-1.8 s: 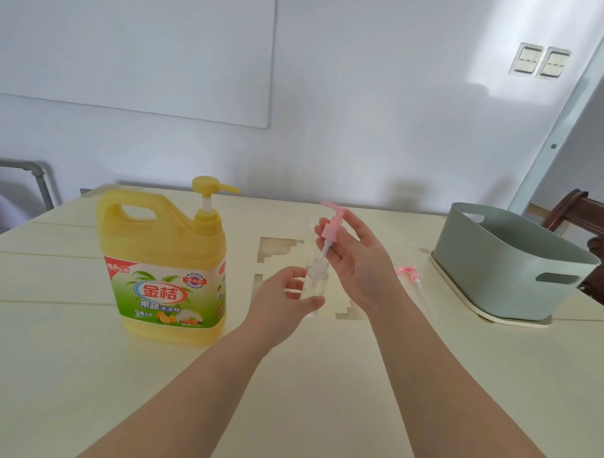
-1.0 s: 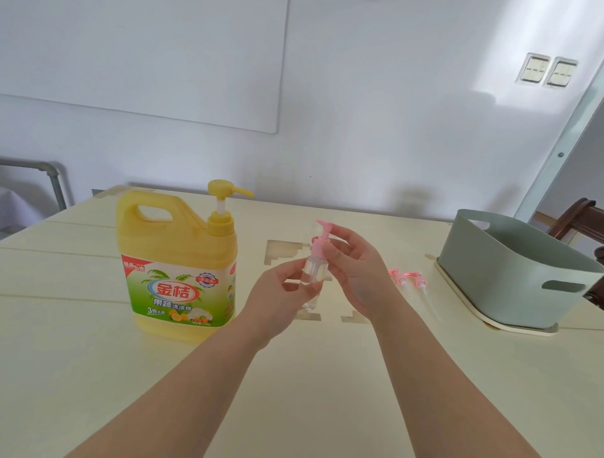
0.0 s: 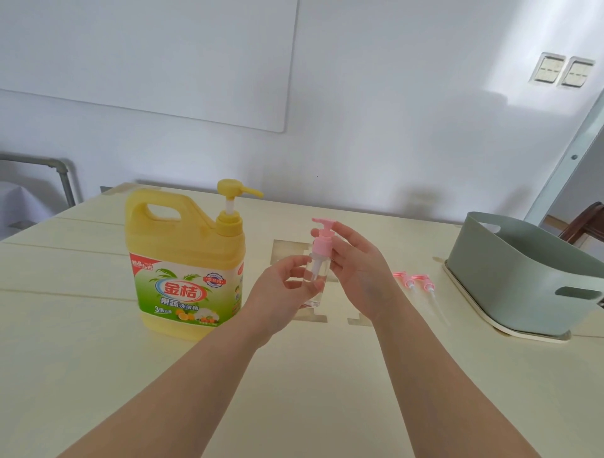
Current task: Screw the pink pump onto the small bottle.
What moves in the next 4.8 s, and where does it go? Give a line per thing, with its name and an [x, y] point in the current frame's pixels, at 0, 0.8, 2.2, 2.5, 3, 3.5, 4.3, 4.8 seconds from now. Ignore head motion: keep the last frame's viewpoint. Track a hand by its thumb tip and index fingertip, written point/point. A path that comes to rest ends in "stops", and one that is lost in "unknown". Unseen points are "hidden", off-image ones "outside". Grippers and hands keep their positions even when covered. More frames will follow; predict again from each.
pink pump: [323, 242] [323, 237] [323, 236] [322, 232] [326, 235] [319, 237] [254, 252] outside
small clear bottle: [316, 280] [314, 277] [314, 277] [315, 270] [320, 279] [309, 274] [242, 297] outside
left hand: [324, 280]/[316, 260] [323, 273]/[317, 253] [326, 272]/[327, 257] [323, 267]/[319, 251] [329, 274]/[337, 264] [321, 271]/[307, 249] [247, 302]/[251, 277] outside
right hand: [326, 240]/[319, 223] [322, 242]/[322, 226] [319, 234]/[306, 243] [319, 232]/[308, 242] [330, 230]/[307, 245] [316, 242]/[306, 250] [252, 279]/[245, 279] [16, 325]/outside

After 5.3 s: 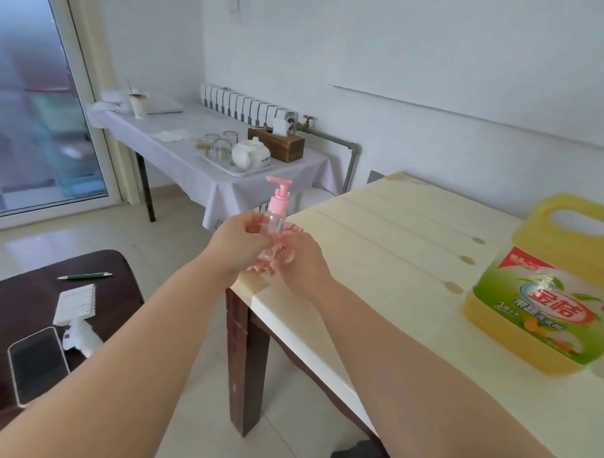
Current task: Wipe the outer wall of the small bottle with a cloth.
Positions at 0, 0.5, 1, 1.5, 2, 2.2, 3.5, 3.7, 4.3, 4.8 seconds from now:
pink pump: [279, 199] [316, 196] [513, 225] outside outside outside outside outside outside outside
small clear bottle: [270, 232] [308, 230] [500, 259] outside outside outside outside outside outside outside
pink cloth: [281, 247] [318, 250] [473, 267] [594, 299] outside outside [557, 436] [515, 422] [461, 362] [461, 362]
left hand: [280, 235]/[280, 223] [316, 234]/[316, 219] [508, 252]/[495, 243] outside outside outside outside outside outside outside
right hand: [273, 258]/[270, 237] [334, 242]/[330, 238] [520, 229]/[526, 233] outside outside outside outside outside/[572, 443] outside outside

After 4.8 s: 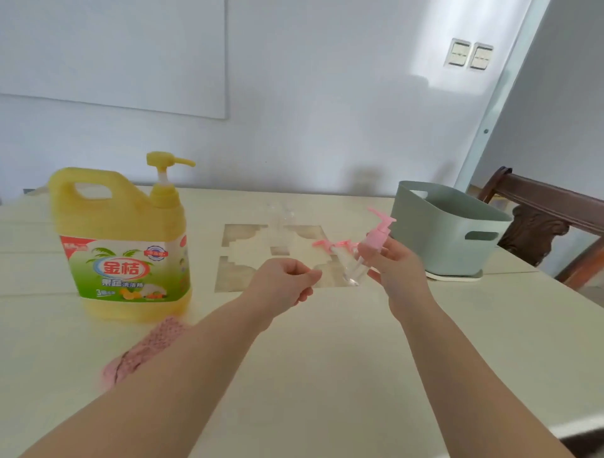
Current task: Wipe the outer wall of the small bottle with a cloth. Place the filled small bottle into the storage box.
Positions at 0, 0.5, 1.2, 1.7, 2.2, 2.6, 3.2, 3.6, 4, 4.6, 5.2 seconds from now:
pink pump: [377, 234] [479, 199] [507, 176] [421, 233] [417, 244] stops
small clear bottle: [360, 265] [460, 226] [486, 197] [414, 254] [411, 264] stops
taller clear bottle: [282, 229] [282, 229] [282, 229] [282, 229] [282, 229] [282, 229] [282, 229] [282, 229] [282, 229] [276, 226] [216, 206]
left hand: [319, 274]/[313, 282] [425, 238]/[422, 231] [446, 231]/[441, 204] [399, 262]/[395, 243] [386, 266]/[384, 249] [329, 264]/[330, 249] [211, 282]/[212, 271] [154, 201]/[162, 190] [177, 171]/[171, 139] [172, 142]/[180, 150] [171, 148]/[180, 148]
right hand: [357, 248]/[356, 242] [456, 207]/[461, 200] [487, 183]/[495, 176] [411, 244]/[413, 239] [411, 249]/[406, 237] [409, 233]/[422, 208] [234, 247]/[234, 262] [273, 240]/[273, 228] [280, 225]/[299, 207] [266, 222]/[285, 215] [201, 208]/[212, 181]

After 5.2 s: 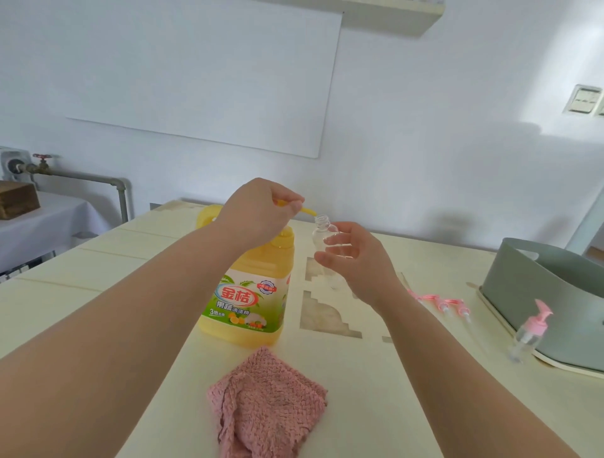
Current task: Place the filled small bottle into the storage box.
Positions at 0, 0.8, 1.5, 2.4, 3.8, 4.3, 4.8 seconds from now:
yellow pump head of detergent jug: [285, 204] [286, 211] [285, 214] [284, 217] [287, 208] stops
left hand: [302, 198]/[307, 197] [299, 199]/[305, 199] [301, 197]/[303, 205] [299, 206]/[305, 208] [291, 190]/[304, 198] [290, 200]/[294, 211] [297, 196]/[305, 209]

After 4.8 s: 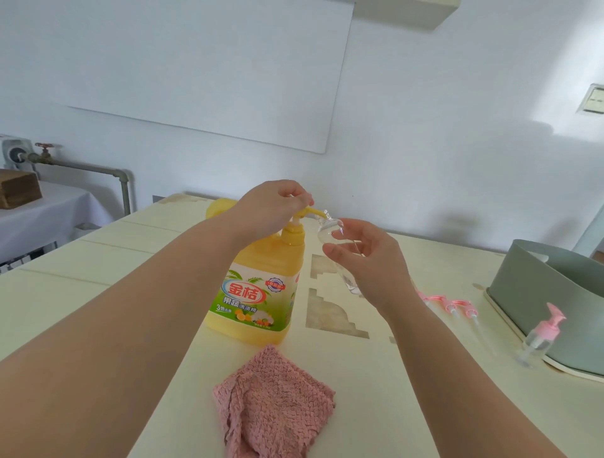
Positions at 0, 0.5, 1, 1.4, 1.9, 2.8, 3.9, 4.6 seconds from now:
taller clear bottle: [340, 251] [340, 250] [340, 254] [342, 249] [340, 253] [379, 255] [376, 254] [382, 248]
yellow pump head of detergent jug: [300, 209] [297, 208] [297, 213] [297, 205] [295, 215] [334, 216] [336, 218] [336, 205]
left hand: [310, 192]/[317, 205] [304, 191]/[314, 198] [297, 196]/[312, 203] [305, 190]/[316, 192] [303, 196]/[314, 201] [347, 205]/[351, 203] [347, 212]/[353, 209] [349, 193]/[354, 192]
right hand: [325, 243]/[336, 220] [326, 244]/[337, 219] [324, 247]/[335, 224] [326, 240]/[338, 216] [325, 248]/[337, 223] [363, 248]/[375, 225] [362, 250]/[377, 228] [366, 239]/[381, 216]

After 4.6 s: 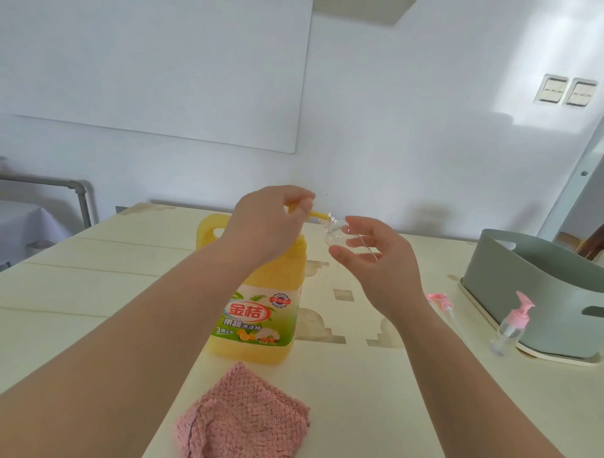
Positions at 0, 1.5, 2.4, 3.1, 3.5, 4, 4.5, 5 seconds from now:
taller clear bottle: [346, 252] [341, 260] [343, 255] [344, 256] [342, 259] [345, 254] [343, 265] [345, 271]
yellow pump head of detergent jug: [296, 209] [301, 222] [302, 218] [301, 215] [300, 222] [302, 215] [298, 223] [298, 214]
left hand: [308, 196]/[316, 194] [316, 209]/[317, 211] [308, 201]/[317, 202] [304, 196]/[317, 202] [309, 206]/[315, 208] [308, 199]/[314, 200] [307, 208]/[309, 210] [309, 199]/[314, 204]
right hand: [330, 244]/[344, 219] [325, 253]/[342, 236] [326, 246]/[341, 229] [327, 244]/[341, 227] [326, 251]/[341, 235] [327, 244]/[342, 227] [326, 253]/[339, 237] [336, 240]/[327, 240]

